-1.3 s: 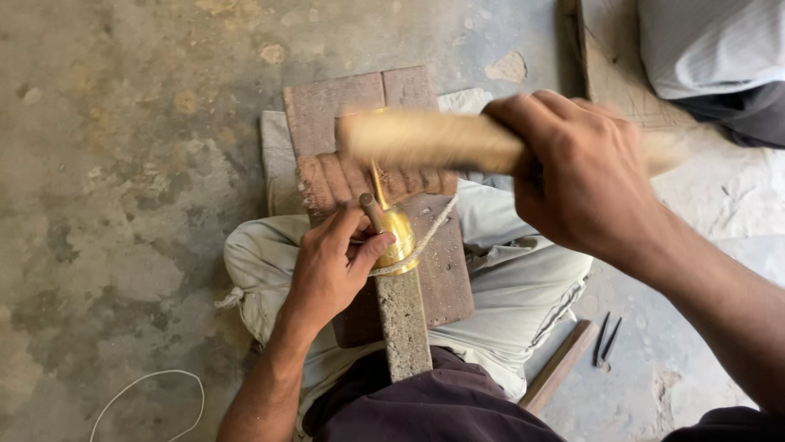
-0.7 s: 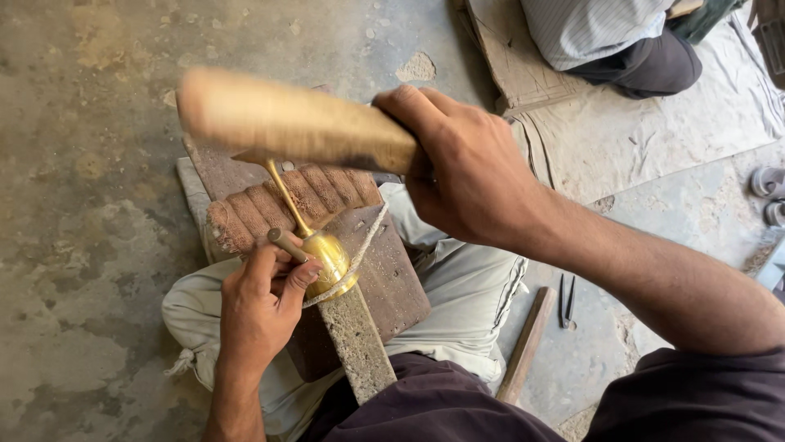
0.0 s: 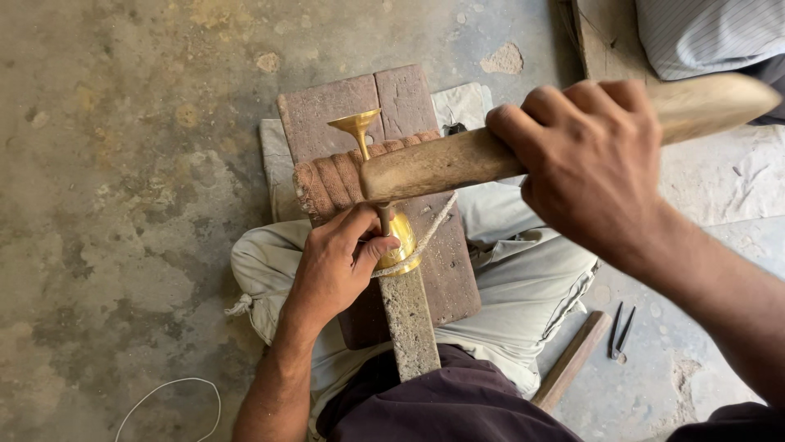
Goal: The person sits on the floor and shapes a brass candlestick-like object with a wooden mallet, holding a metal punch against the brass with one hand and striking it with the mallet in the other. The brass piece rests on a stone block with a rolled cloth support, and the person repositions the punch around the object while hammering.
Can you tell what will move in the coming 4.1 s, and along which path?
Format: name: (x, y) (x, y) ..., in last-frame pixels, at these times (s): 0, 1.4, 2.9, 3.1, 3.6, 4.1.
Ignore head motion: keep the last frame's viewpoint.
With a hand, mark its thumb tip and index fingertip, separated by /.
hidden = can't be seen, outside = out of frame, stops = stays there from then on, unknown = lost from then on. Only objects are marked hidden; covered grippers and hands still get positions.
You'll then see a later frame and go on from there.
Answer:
wooden mallet stick: (564, 138) (544, 159) (553, 135) (548, 100) (537, 165) (506, 112)
metal punch: (385, 222) (389, 226) (396, 197) (406, 195) (411, 205) (366, 214)
left hand: (398, 242)/(385, 221) (404, 244)/(388, 229) (406, 222)/(395, 201) (408, 224)/(399, 202) (411, 229)/(408, 200) (392, 226)/(376, 219)
right hand: (531, 133)/(514, 121) (522, 153)/(503, 134) (560, 149)/(543, 110) (529, 180)/(527, 145) (555, 174)/(531, 154) (517, 115)/(490, 84)

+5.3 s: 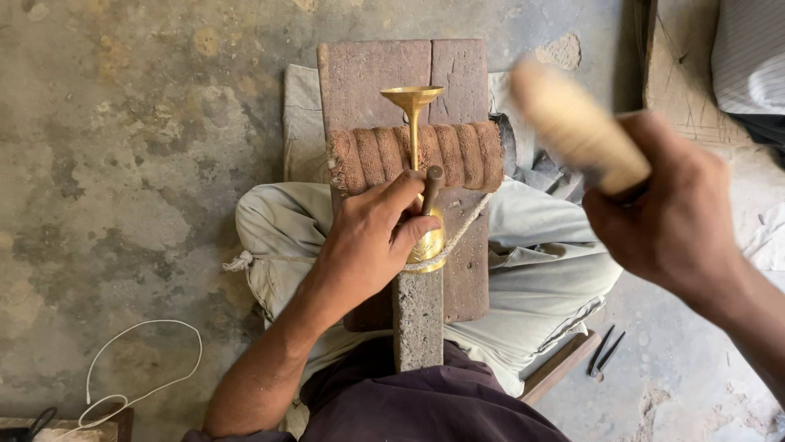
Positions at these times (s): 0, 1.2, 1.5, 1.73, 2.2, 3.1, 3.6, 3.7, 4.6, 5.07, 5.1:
wooden mallet stick: (607, 153) (582, 132) (605, 190) (599, 215) (578, 251) (606, 233) (593, 219) (594, 212) (597, 212) (649, 151) (655, 146)
metal punch: (430, 194) (424, 197) (379, 210) (323, 213) (331, 221) (336, 226) (330, 229) (328, 229) (431, 188) (455, 193) (455, 193)
left hand: (437, 225)/(427, 193) (437, 225)/(422, 204) (401, 219)/(388, 206) (353, 225)/(334, 210) (359, 236)/(341, 217) (362, 240)/(344, 223) (355, 242)/(336, 224) (356, 242)/(337, 224) (445, 216)/(437, 185) (456, 224)/(448, 188) (456, 225)/(448, 188)
right hand: (589, 175)/(601, 139) (581, 141)/(569, 117) (586, 180)/(588, 161) (564, 210)/(549, 191) (560, 218)/(545, 200) (555, 216)/(529, 195) (533, 204)/(515, 182) (551, 201)/(534, 180) (576, 238)/(602, 188) (613, 223)/(652, 159) (609, 222)/(651, 162)

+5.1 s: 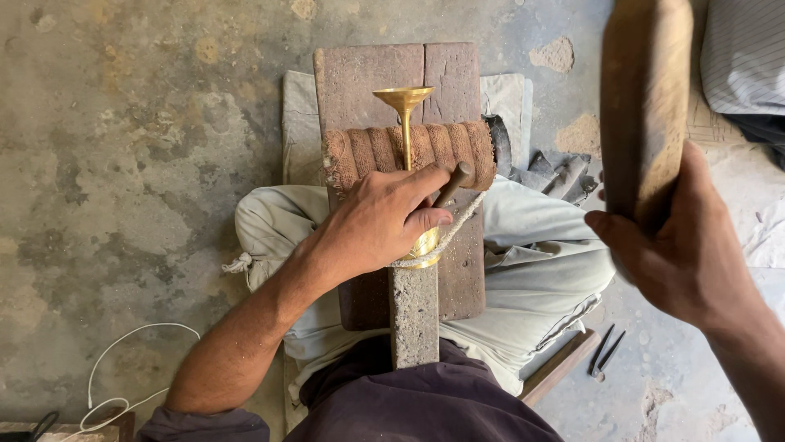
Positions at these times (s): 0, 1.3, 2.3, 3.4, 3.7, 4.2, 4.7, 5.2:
wooden mallet stick: (644, 141) (613, 133) (598, 164) (584, 101) (576, 131) (577, 127) (575, 119) (569, 115)
metal punch: (449, 190) (439, 197) (428, 199) (414, 189) (416, 197) (412, 193) (407, 193) (405, 196)
left hand: (450, 221)/(442, 185) (444, 226)/(426, 204) (440, 224)/(415, 205) (429, 215)/(415, 192) (431, 221)/(414, 200) (429, 219)/(413, 202) (425, 217)/(406, 202) (424, 216)/(404, 206)
right hand: (601, 217)/(641, 157) (601, 189)/(618, 123) (609, 177)/(592, 105) (579, 154)/(583, 76) (573, 131)/(546, 86) (567, 128)/(548, 82) (560, 127)/(550, 82) (557, 126)/(549, 87)

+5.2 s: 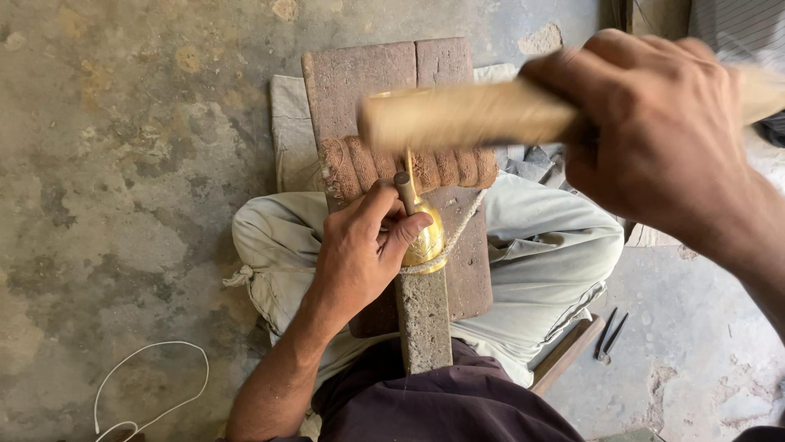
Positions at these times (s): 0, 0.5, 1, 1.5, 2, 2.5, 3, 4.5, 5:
wooden mallet stick: (570, 108) (575, 107) (575, 101) (578, 103) (565, 70) (581, 263) (568, 293) (660, 126) (588, 151)
metal punch: (407, 199) (407, 200) (405, 201) (406, 203) (403, 196) (278, 280) (328, 283) (409, 198) (410, 213)
left hand: (428, 219)/(407, 209) (427, 221)/(411, 204) (428, 220)/(409, 207) (428, 224)/(407, 209) (424, 215)/(403, 208) (293, 275)/(284, 269) (345, 284)/(336, 275) (428, 219)/(418, 194) (428, 233)/(419, 210)
right hand: (559, 119)/(549, 80) (569, 107)/(545, 76) (562, 92)/(561, 78) (564, 92)/(542, 62) (550, 99)/(545, 63) (546, 264)/(561, 256) (542, 287)/(542, 270) (637, 202)/(681, 120) (609, 154)/(563, 103)

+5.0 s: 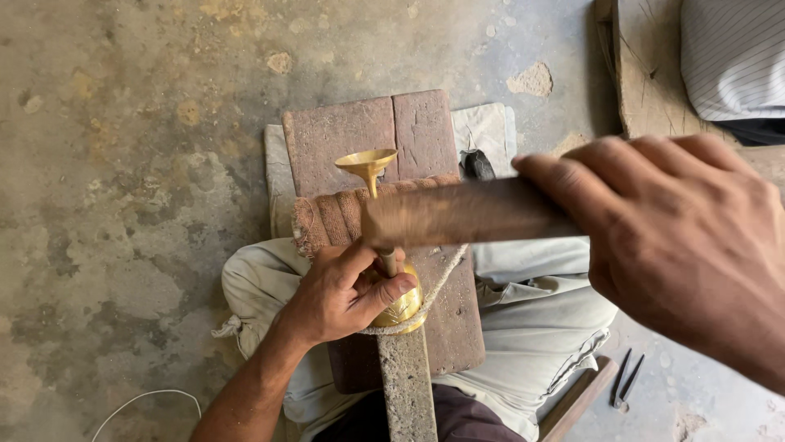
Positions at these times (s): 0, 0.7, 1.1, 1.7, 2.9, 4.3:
wooden mallet stick: (564, 206) (546, 209) (544, 208) (554, 201) (566, 224) (623, 302)
metal punch: (390, 265) (393, 269) (389, 269) (392, 266) (408, 272) (355, 270)
left hand: (409, 286)/(400, 262) (412, 285)/(406, 259) (410, 289)/(410, 258) (409, 288)/(412, 258) (419, 293)/(433, 264) (392, 283)/(372, 232)
right hand: (587, 209)/(534, 158) (581, 215)/(534, 157) (585, 205)/(530, 148) (593, 212)/(543, 155) (588, 228)/(568, 165) (585, 305)/(601, 284)

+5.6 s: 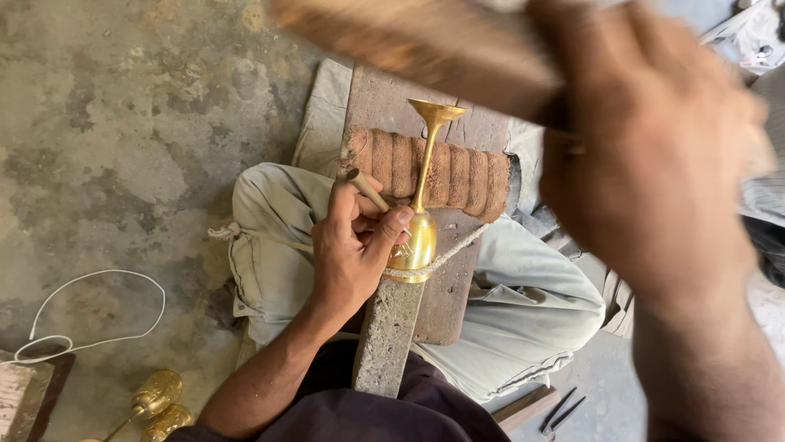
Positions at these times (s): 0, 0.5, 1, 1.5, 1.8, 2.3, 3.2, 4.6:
wooden mallet stick: (540, 80) (543, 124) (576, 168) (596, 217) (647, 188) (530, 109) (588, 317) (529, 159)
metal punch: (377, 200) (394, 207) (415, 216) (432, 216) (376, 178) (383, 193) (482, 265) (404, 211)
left hand: (406, 209)/(380, 191) (419, 221)/(400, 203) (433, 234)/(412, 212) (444, 234)/(427, 207) (404, 195)/(381, 177) (413, 210)/(387, 199) (452, 255)/(491, 250) (424, 232)/(412, 218)
right hand: (576, 93)/(567, 50) (553, 121)/(519, 76) (598, 172)/(578, 128) (625, 230)/(622, 173) (659, 222)/(673, 166) (560, 131)/(535, 66) (569, 315)/(608, 285) (555, 156)/(523, 113)

